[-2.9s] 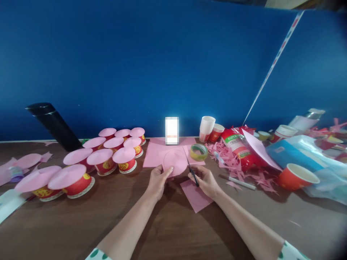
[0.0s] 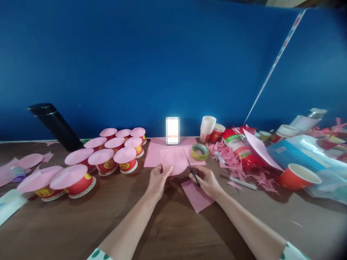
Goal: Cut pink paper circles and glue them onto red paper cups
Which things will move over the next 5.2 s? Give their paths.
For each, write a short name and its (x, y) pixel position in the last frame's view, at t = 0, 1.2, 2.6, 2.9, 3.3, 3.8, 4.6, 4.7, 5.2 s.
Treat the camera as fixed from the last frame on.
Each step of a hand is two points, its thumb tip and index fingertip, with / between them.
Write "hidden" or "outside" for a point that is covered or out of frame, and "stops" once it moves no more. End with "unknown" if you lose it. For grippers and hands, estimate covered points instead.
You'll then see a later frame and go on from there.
pink paper with traced circle, partly cut: (175, 160) (177, 163) (175, 161) (171, 160) (171, 159) (171, 168) (172, 173) (173, 172) (177, 173)
black-handled scissors: (192, 171) (193, 171) (194, 167) (200, 164) (204, 161) (188, 172) (168, 200) (169, 203) (171, 202)
pink paper square: (197, 196) (197, 196) (197, 196) (197, 196) (197, 196) (197, 196) (197, 196) (197, 196) (205, 202)
left hand: (173, 166)/(173, 165) (174, 168)/(174, 168) (170, 163)/(168, 165) (169, 163)/(164, 165) (168, 163)/(164, 165) (166, 169)/(165, 171) (167, 174)/(169, 170) (168, 174)/(170, 168) (170, 173)/(172, 166)
right hand: (190, 175)/(187, 168) (190, 174)/(189, 167) (192, 171)/(191, 164) (197, 164)/(198, 157) (201, 162)/(203, 153) (191, 178)/(191, 178) (172, 210)/(170, 204) (172, 213)/(171, 207) (207, 214)/(199, 210)

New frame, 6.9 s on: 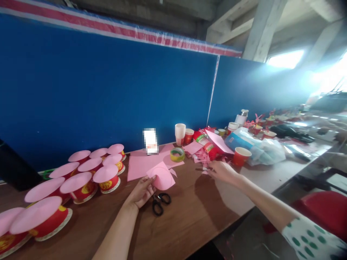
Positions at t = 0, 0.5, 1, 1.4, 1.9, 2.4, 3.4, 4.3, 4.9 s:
pink paper with traced circle, partly cut: (162, 176) (162, 176) (162, 176) (162, 177) (163, 177) (160, 175) (155, 173) stops
black-handled scissors: (159, 201) (159, 201) (159, 201) (159, 201) (159, 201) (159, 203) (161, 205) (175, 201) (180, 192)
left hand: (157, 177)/(156, 175) (157, 177)/(155, 178) (157, 177)/(154, 180) (157, 177)/(155, 179) (158, 177)/(157, 176) (155, 176)/(151, 175) (151, 176)/(149, 173) (150, 173)/(149, 167) (149, 173)/(149, 169)
right hand: (208, 169)/(209, 170) (207, 173)/(205, 174) (204, 156)/(203, 157) (195, 165)/(190, 159) (189, 156)/(186, 155) (165, 209)/(168, 204) (169, 204)/(169, 201) (178, 203)/(182, 186) (189, 198)/(183, 188)

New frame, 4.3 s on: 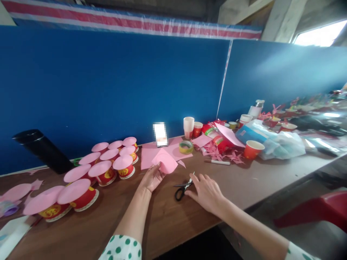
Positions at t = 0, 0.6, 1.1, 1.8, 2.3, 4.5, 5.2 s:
pink paper with traced circle, partly cut: (165, 162) (164, 161) (158, 157) (160, 159) (164, 158) stops
black-handled scissors: (184, 188) (189, 181) (197, 183) stops
small pink paper offcut: (182, 164) (182, 164) (182, 164) (182, 168) (197, 149) hidden hidden
left hand: (161, 163)/(160, 158) (160, 163)/(159, 159) (154, 160)/(152, 159) (156, 160)/(154, 160) (159, 161)/(157, 162) stops
right hand: (187, 190)/(191, 176) (198, 187)/(191, 178) (193, 172)/(188, 169) (187, 166)/(185, 168) (200, 155)/(199, 155) (209, 146)/(212, 146) (208, 151)/(207, 151)

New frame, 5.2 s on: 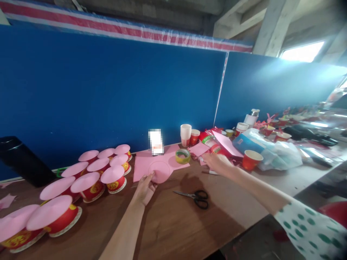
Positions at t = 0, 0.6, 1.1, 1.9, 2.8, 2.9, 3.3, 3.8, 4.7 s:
black-handled scissors: (196, 197) (194, 197) (197, 188) (174, 170) stops
left hand: (155, 173)/(152, 173) (157, 175)/(153, 171) (157, 174)/(153, 173) (156, 171)/(154, 167) (160, 175)/(159, 172) (159, 175)/(159, 172) (160, 175)/(161, 172) (160, 175)/(161, 173) (158, 173)/(157, 172)
right hand: (206, 162)/(205, 161) (201, 203)/(199, 200) (198, 187)/(190, 180) (173, 176)/(171, 167) stops

